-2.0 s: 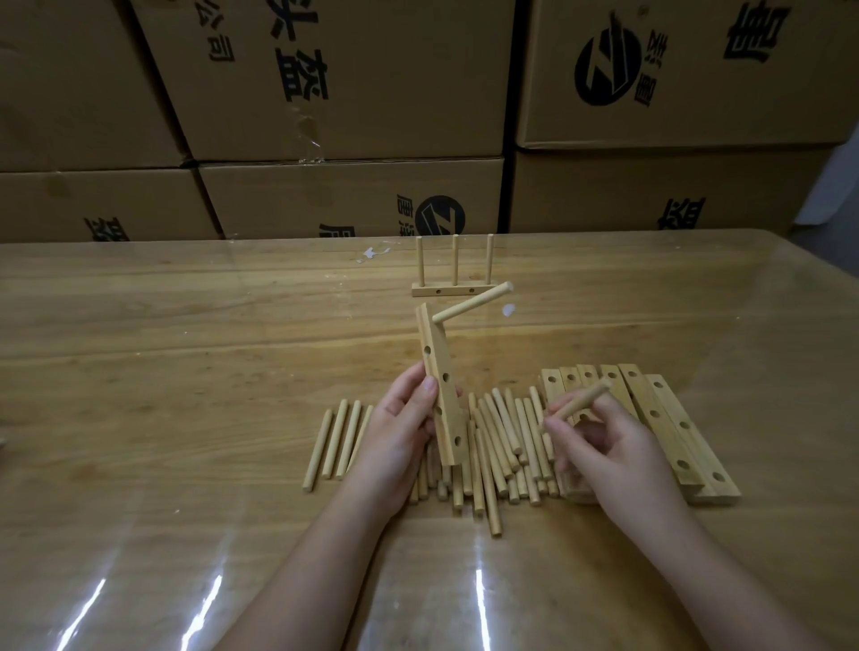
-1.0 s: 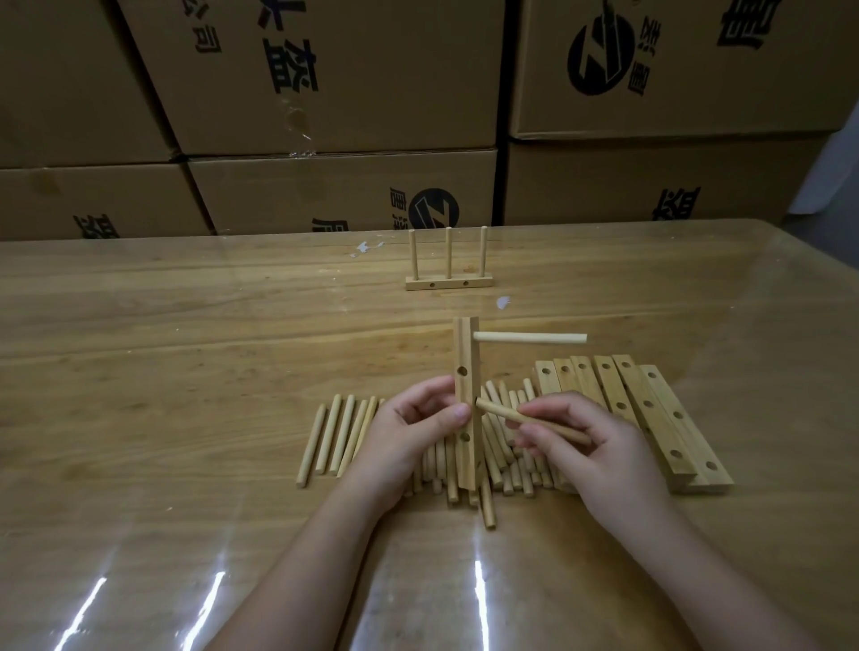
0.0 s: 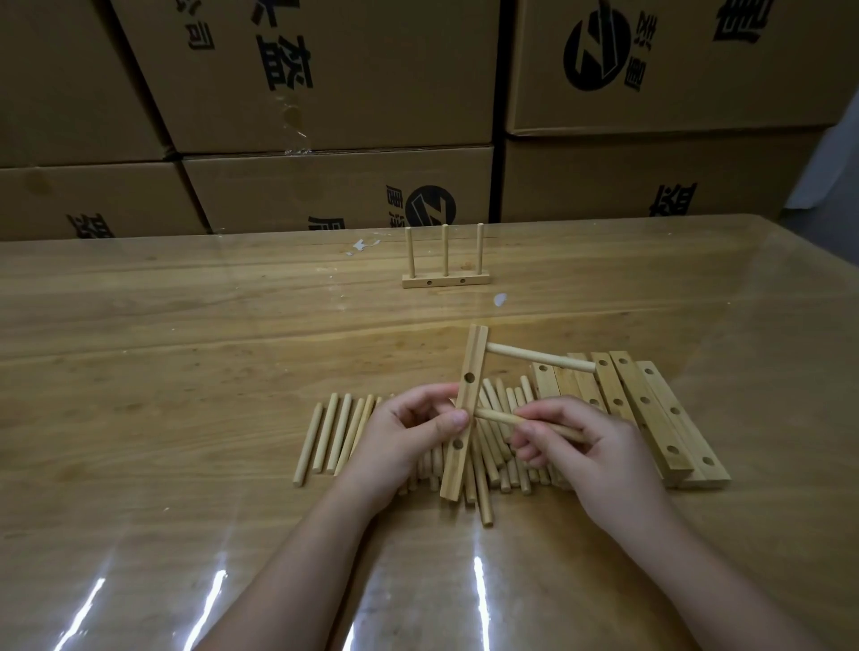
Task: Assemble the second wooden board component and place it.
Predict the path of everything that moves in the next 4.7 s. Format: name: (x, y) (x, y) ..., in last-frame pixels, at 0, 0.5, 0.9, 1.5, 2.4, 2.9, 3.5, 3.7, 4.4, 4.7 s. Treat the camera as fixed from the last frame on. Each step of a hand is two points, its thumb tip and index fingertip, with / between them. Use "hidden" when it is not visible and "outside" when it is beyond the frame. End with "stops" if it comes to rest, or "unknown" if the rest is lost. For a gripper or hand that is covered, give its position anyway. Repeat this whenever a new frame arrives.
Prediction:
drilled wooden bar with end peg: (464, 411) (441, 393) (439, 390) (440, 393) (428, 378) (431, 376) (432, 384) (437, 388) (442, 387) (412, 364)
wooden dowel: (532, 424) (509, 394) (506, 398) (505, 402) (479, 348) (479, 346) (498, 373) (503, 388) (510, 382) (451, 325)
wooden dowel: hidden hidden hidden hidden hidden (477, 427) (555, 371) (545, 386) (559, 373) (510, 401)
left hand: (471, 419)/(470, 388) (446, 393)/(456, 378) (445, 393)/(457, 374) (447, 398)/(456, 378) (426, 374)/(447, 378) (432, 371)/(447, 377) (436, 379)/(454, 373) (439, 387)/(456, 378) (445, 387)/(461, 376) (410, 365)/(430, 357)
right hand: (522, 431)/(509, 417) (545, 407)/(530, 397) (549, 406)/(538, 417) (540, 408)/(541, 433) (463, 546)/(457, 492) (486, 472)/(474, 461) (564, 400)/(552, 369) (557, 399)/(543, 383) (563, 391)/(554, 375) (548, 402)/(532, 400)

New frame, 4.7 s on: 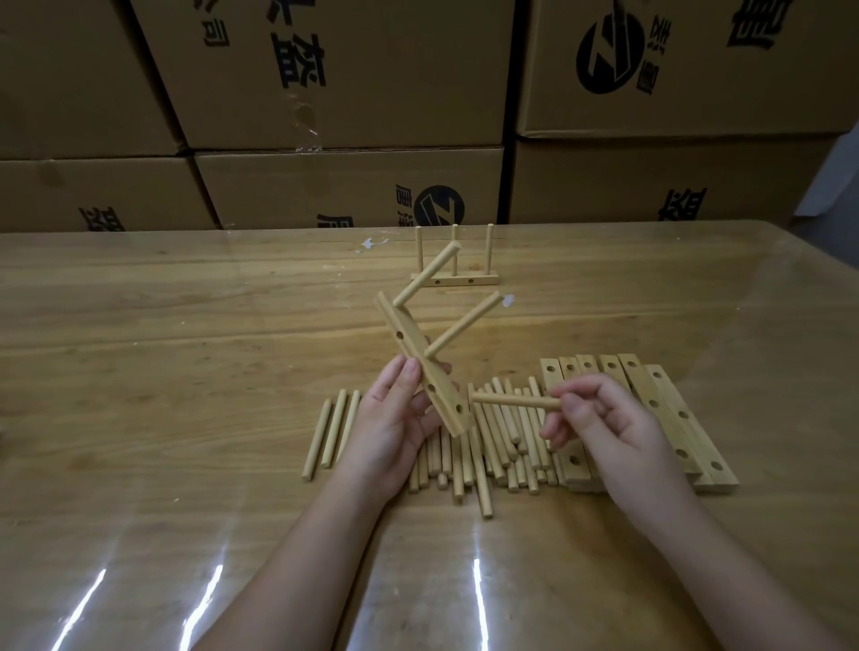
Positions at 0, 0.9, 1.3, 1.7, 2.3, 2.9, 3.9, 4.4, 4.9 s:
drilled wooden bar with end peg: (423, 362) (434, 370) (442, 376) (444, 378) (442, 377) (430, 381) stops
wooden dowel: (463, 325) (488, 337) (502, 351) (504, 355) (505, 367) (491, 377) (490, 387) (485, 376) (486, 377)
wooden dowel: (521, 401) (517, 415) (520, 422) (518, 425) (503, 431) (482, 444) (479, 450) (487, 435) (484, 437)
left hand: (421, 364)/(441, 356) (437, 375)/(449, 359) (447, 381)/(457, 361) (450, 383)/(461, 366) (444, 376)/(460, 374) (428, 369)/(449, 378) (425, 373)/(446, 379) stops
right hand: (559, 402)/(543, 401) (557, 414)/(530, 402) (562, 413)/(529, 409) (556, 415)/(526, 410) (530, 431)/(509, 414) (510, 447)/(504, 449) (500, 449)/(495, 450) (521, 432)/(516, 434) (518, 431)/(517, 438)

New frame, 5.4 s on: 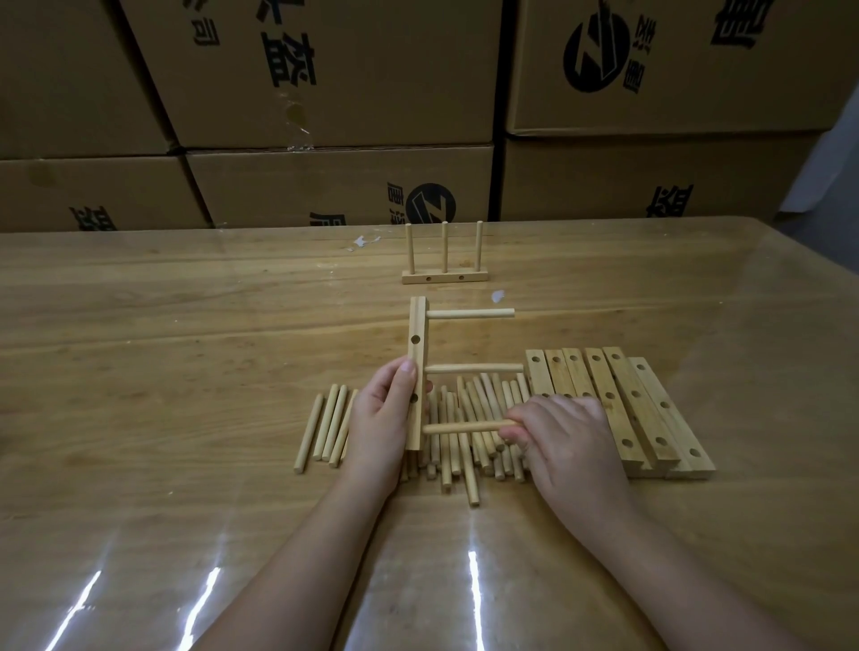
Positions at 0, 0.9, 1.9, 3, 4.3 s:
drilled wooden bar with end peg: (416, 372) (407, 372) (408, 374) (410, 373) (467, 379)
wooden dowel: (475, 368) (464, 357) (468, 369) (473, 369) (471, 318)
wooden dowel: (474, 427) (471, 427) (469, 435) (472, 431) (533, 323)
left hand: (409, 364)/(430, 371) (410, 357)/(436, 379) (409, 366)/(428, 381) (416, 365)/(427, 392) (427, 361)/(449, 359)
right hand: (504, 420)/(503, 426) (507, 421)/(507, 425) (504, 430)/(506, 442) (503, 425)/(501, 436) (540, 393)/(531, 375)

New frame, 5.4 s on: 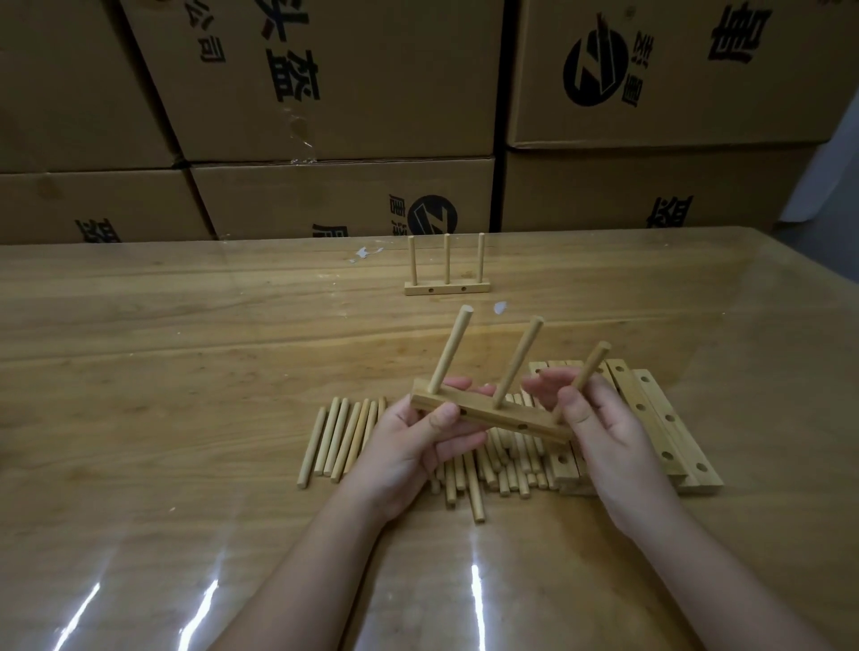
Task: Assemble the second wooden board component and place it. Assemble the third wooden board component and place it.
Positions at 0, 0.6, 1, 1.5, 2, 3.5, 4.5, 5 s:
drilled wooden bar with end peg: (493, 412) (520, 395) (442, 330) (443, 303) (449, 295) stops
wooden dowel: (518, 361) (518, 340) (438, 292) (439, 273) (446, 266) stops
wooden dowel: (581, 380) (581, 340) (480, 291) (474, 271) (480, 264) stops
drilled wooden bar: (608, 380) (608, 380) (608, 380) (608, 380) (608, 380) (608, 380) (612, 400) (606, 405)
left hand: (459, 397)/(473, 375) (452, 403)/(456, 372) (392, 339)/(394, 323) (403, 301)/(399, 293) (411, 295)/(400, 288) (449, 415)/(464, 401) (464, 417)/(485, 402) (464, 419)/(483, 402)
right hand: (557, 394)/(537, 377) (568, 393)/(574, 368) (553, 412)/(539, 401) (551, 406)/(537, 419) (552, 408)/(541, 420) (633, 413)/(625, 391) (617, 407)/(613, 385) (621, 419)/(612, 380)

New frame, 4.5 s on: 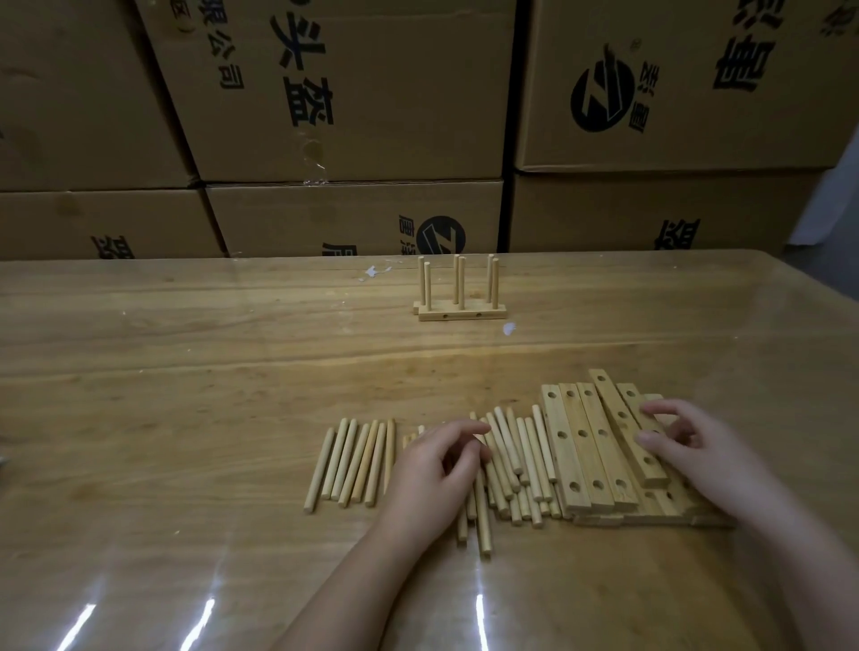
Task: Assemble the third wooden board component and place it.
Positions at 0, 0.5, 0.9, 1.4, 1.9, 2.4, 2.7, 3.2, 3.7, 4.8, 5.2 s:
drilled wooden bar: (656, 443) (656, 443) (663, 389) (460, 464) (408, 438) (411, 439) (427, 446) (443, 464) (458, 478) (468, 492) (460, 487)
wooden dowel: hidden hidden hidden hidden (480, 491) (458, 481) (495, 454) (535, 445) (528, 448) (539, 456) (544, 459)
left hand: (475, 442)/(497, 426) (475, 443)/(494, 427) (486, 446)/(501, 432) (460, 415)/(477, 415) (400, 389)/(441, 390) (407, 386)/(445, 392) (422, 396)/(460, 404) (449, 409)/(488, 427) (473, 433)/(501, 425) (496, 451)/(509, 418) (485, 440)/(501, 420)
right hand: (631, 434)/(627, 410) (635, 447)/(626, 406) (657, 394)/(670, 355) (479, 487)/(471, 457) (465, 577)/(460, 515) (463, 574)/(455, 530) (495, 497)/(476, 472) (540, 453)/(507, 440) (522, 464)/(516, 445) (533, 461)/(520, 449) (525, 457)/(519, 420)

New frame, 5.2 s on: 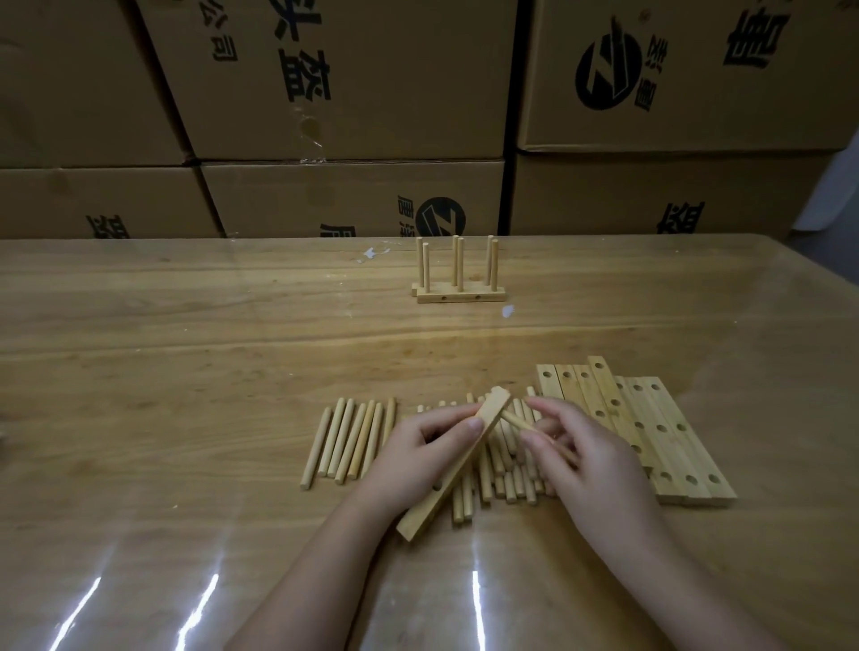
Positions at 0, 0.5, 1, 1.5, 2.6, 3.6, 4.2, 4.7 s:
drilled wooden bar: (455, 463) (442, 451) (441, 445) (425, 432) (443, 427) (422, 433) (424, 440) (426, 443)
wooden dowel: (540, 438) (524, 407) (515, 383) (474, 351) (476, 338) (495, 368) (496, 378) (496, 383)
wooden dowel: hidden hidden hidden (522, 427) (493, 415) (486, 434) (486, 441) (487, 445)
left hand: (481, 419)/(497, 399) (459, 409)/(478, 401) (452, 396)/(481, 406) (427, 379)/(455, 413) (441, 379)/(458, 396) (443, 387)/(449, 402) (446, 396)/(450, 407) (445, 399)/(452, 410)
right hand: (521, 435)/(515, 399) (555, 413)/(560, 434) (563, 411)/(539, 400) (516, 490)/(507, 461) (542, 428)/(534, 421) (531, 451)/(516, 433) (528, 458)/(509, 445) (522, 456)/(504, 444)

